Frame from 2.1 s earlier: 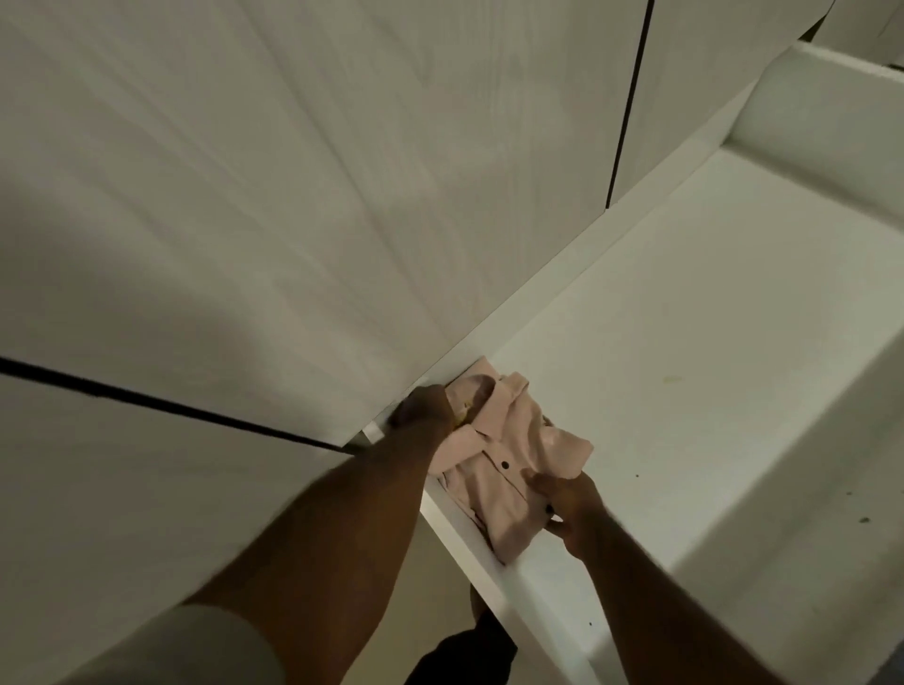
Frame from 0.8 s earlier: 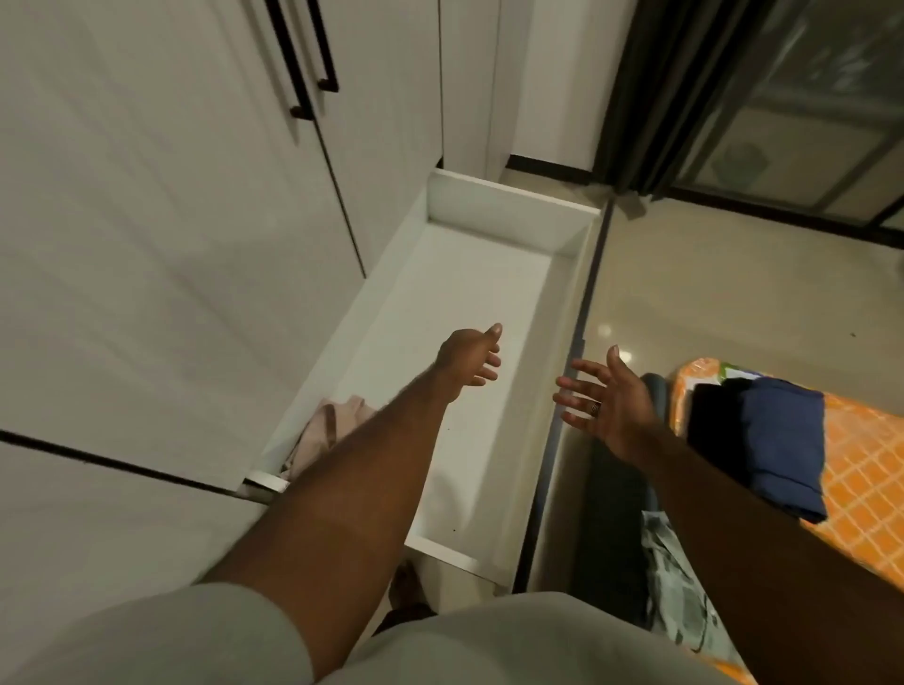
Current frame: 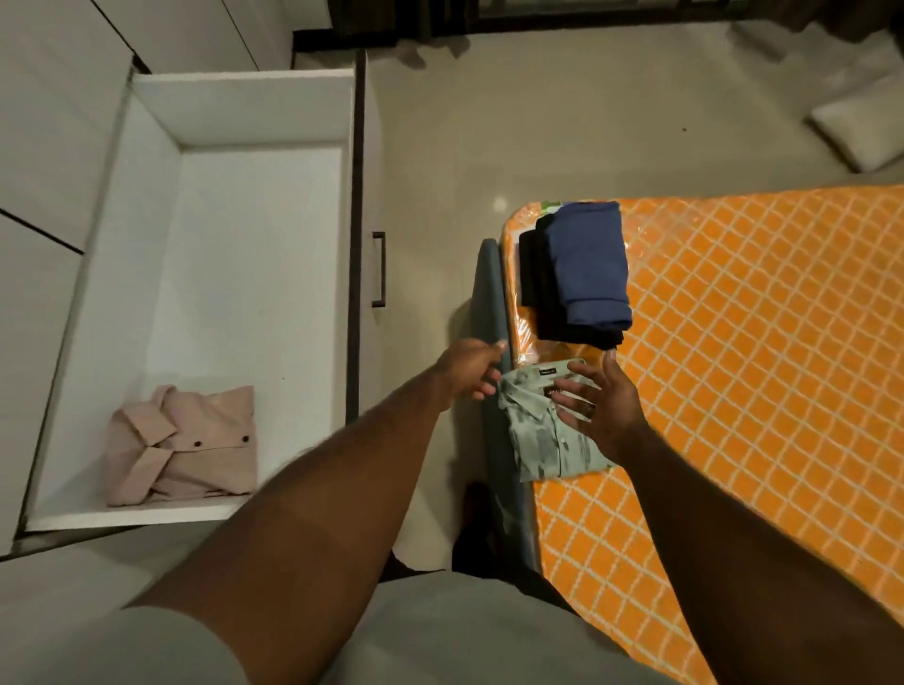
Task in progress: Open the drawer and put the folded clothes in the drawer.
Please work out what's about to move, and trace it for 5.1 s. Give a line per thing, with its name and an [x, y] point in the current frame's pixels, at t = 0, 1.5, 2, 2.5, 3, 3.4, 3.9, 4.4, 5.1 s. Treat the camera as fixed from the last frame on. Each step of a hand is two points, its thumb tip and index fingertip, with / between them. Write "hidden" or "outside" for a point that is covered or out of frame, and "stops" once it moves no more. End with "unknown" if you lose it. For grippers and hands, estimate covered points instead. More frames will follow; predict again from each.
folded green patterned shirt: [554, 421] [569, 437] [522, 386] [302, 327] [271, 410] [290, 432] [296, 428] [283, 407] [283, 407]
left hand: [504, 343]/[500, 365] [554, 407]/[541, 397] [484, 369]/[486, 359] [249, 332]/[253, 316] [241, 419]/[240, 413] [262, 434]/[246, 425] [258, 414]/[258, 403] [245, 357]/[239, 368] [317, 250]/[362, 269]
right hand: [607, 351]/[565, 370] [584, 450]/[580, 438] [549, 405]/[546, 390] [328, 323]/[353, 303] [302, 402]/[318, 384] [319, 412]/[334, 402] [301, 442]/[309, 411] [267, 363]/[268, 377] [512, 245]/[466, 262]

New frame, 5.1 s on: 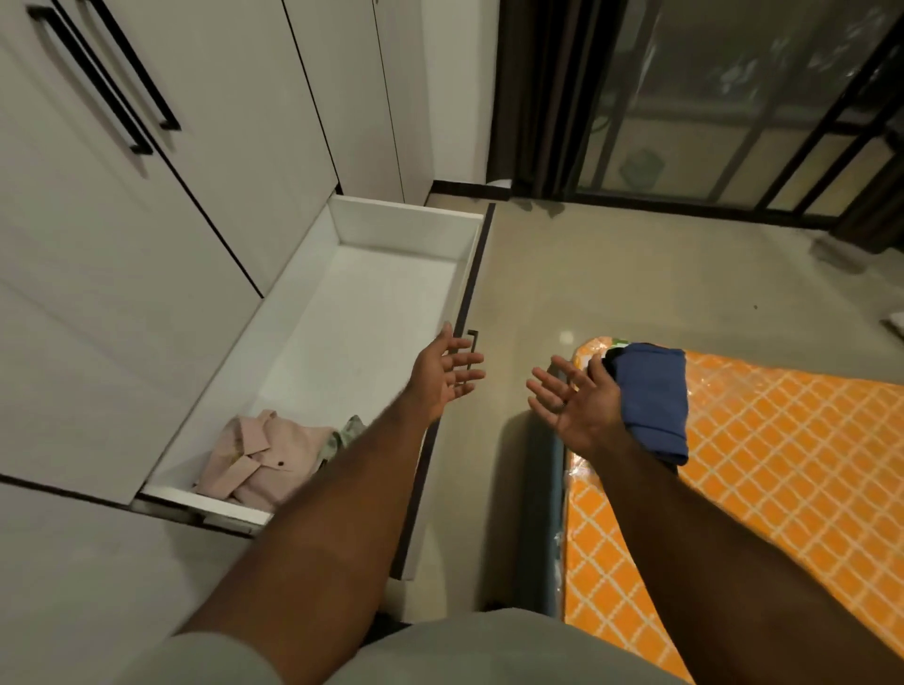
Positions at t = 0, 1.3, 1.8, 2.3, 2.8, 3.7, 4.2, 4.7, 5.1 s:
folded blue garment: [653, 400] [653, 400] [653, 399] [676, 373] [539, 322] [357, 358] [385, 395] [384, 401] [395, 382]
left hand: [451, 327]/[474, 348] [634, 366]/[623, 373] [659, 389]/[643, 392] [677, 360]/[678, 364] [527, 318]/[531, 323] [338, 374]/[342, 375] [352, 404]/[369, 410] [373, 429]/[367, 436] [379, 315]/[379, 322]
right hand: [592, 356]/[551, 362] [699, 354]/[676, 365] [661, 403]/[670, 402] [700, 362]/[713, 374] [553, 301]/[547, 305] [354, 351]/[346, 343] [388, 387]/[381, 381] [397, 393]/[396, 380] [402, 293]/[409, 298]

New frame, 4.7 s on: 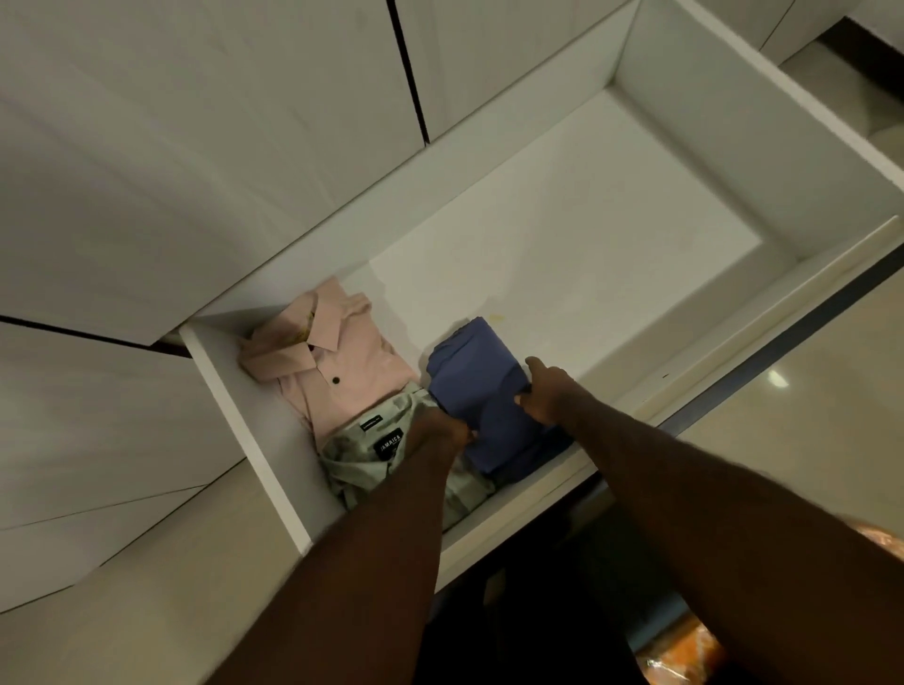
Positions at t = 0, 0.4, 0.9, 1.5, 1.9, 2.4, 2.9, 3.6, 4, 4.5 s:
left hand: [453, 425]/[445, 416] [565, 316]/[557, 327] outside outside outside outside/[859, 662] outside/[849, 663] outside outside outside
right hand: [515, 399]/[528, 371] [634, 312]/[638, 311] outside outside outside outside outside outside outside outside

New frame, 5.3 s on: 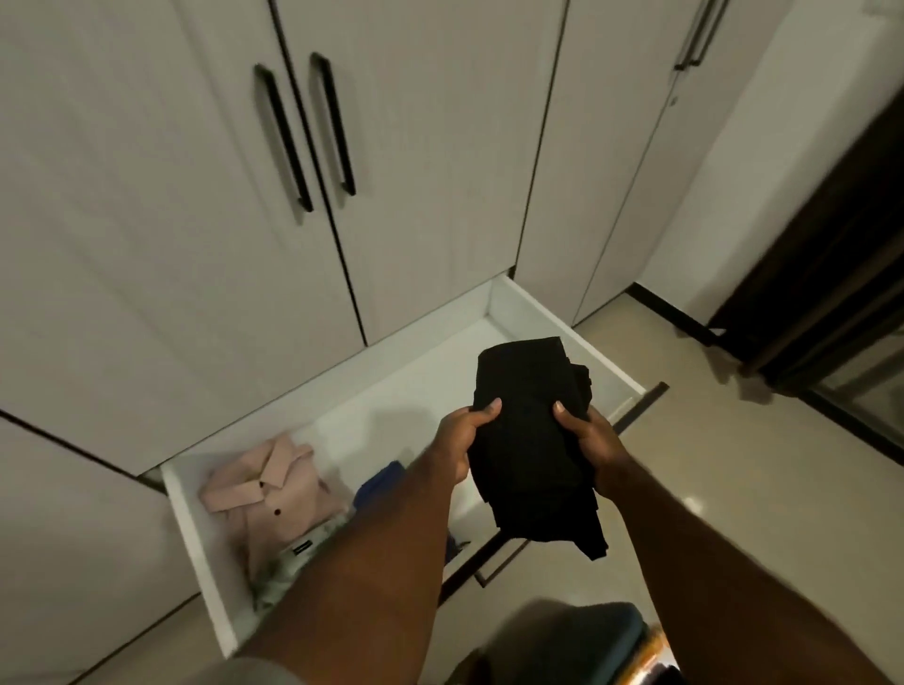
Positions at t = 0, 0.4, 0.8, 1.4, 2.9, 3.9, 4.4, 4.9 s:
folded black pants: [535, 442] [457, 424] [457, 422] [537, 397] [555, 395] stops
left hand: [506, 406]/[502, 415] [417, 407]/[416, 415] [420, 411]/[417, 423] [509, 396]/[507, 403] [507, 379]/[502, 399] [714, 523]/[697, 542] [694, 655]/[684, 665] outside
right hand: [552, 404]/[552, 402] [455, 384]/[458, 382] [453, 387]/[451, 385] [528, 371]/[529, 375] [608, 341]/[590, 354] [894, 599]/[811, 576] outside outside

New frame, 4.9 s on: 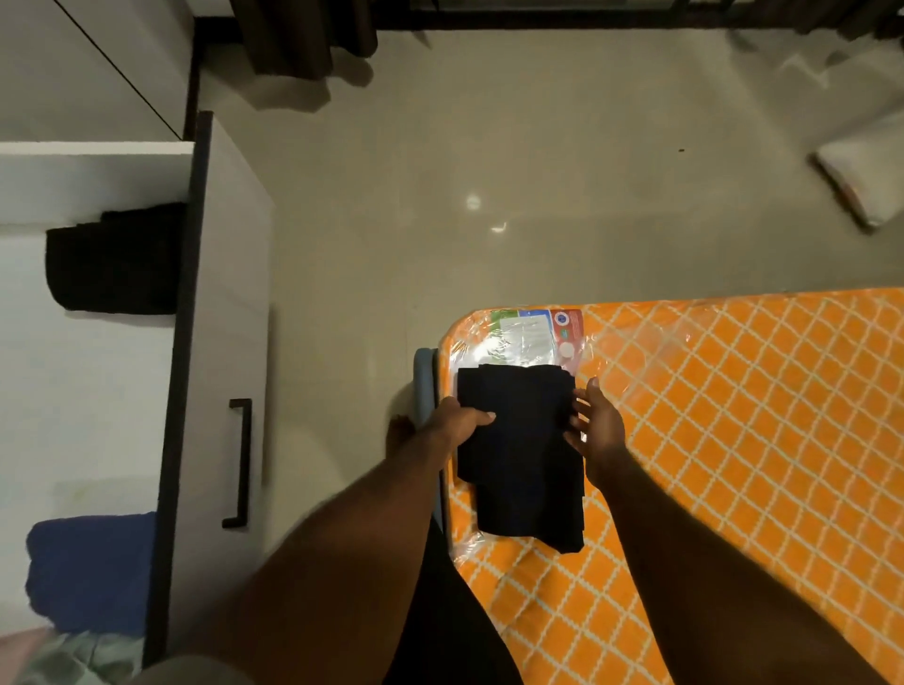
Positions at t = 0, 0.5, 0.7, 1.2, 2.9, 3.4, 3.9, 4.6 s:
folded dark navy pants: [523, 452] [525, 455] [529, 453] [506, 399] outside outside outside outside
left hand: [502, 416]/[476, 414] [526, 413]/[485, 403] [527, 414]/[496, 405] [509, 382]/[469, 340] outside unknown
right hand: [587, 382]/[566, 394] [540, 415]/[552, 411] [545, 415]/[546, 408] [544, 375]/[534, 366] outside outside outside outside

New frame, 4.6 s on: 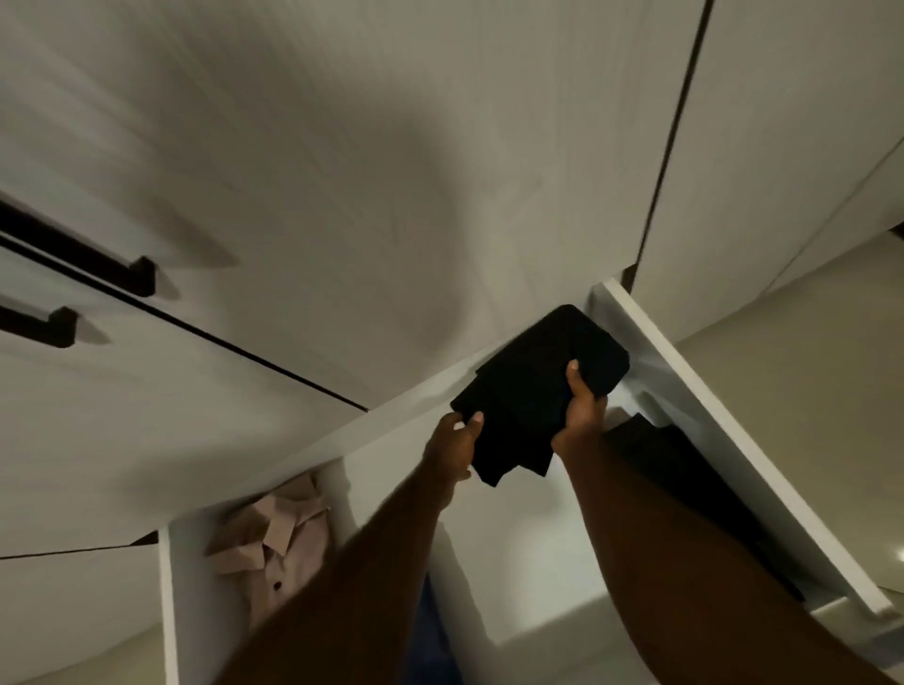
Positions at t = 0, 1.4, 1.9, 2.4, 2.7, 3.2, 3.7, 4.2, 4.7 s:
folded dark navy pants: [537, 388] [557, 397] [557, 397] [557, 397] [557, 397] [557, 397] hidden hidden hidden
white drawer with black handle: [494, 537] [494, 537] [494, 537] [444, 559] [430, 536] [407, 504] [407, 446] [392, 428] [393, 424]
left hand: [478, 412]/[464, 416] [480, 522]/[460, 507] outside outside outside outside [196, 536]/[278, 530] [140, 476]/[250, 471] [165, 469]/[265, 462]
right hand: [567, 360]/[582, 376] [532, 466]/[547, 416] outside outside outside [336, 664]/[326, 656] [325, 501]/[330, 506] [292, 403]/[323, 433] [294, 400]/[311, 417]

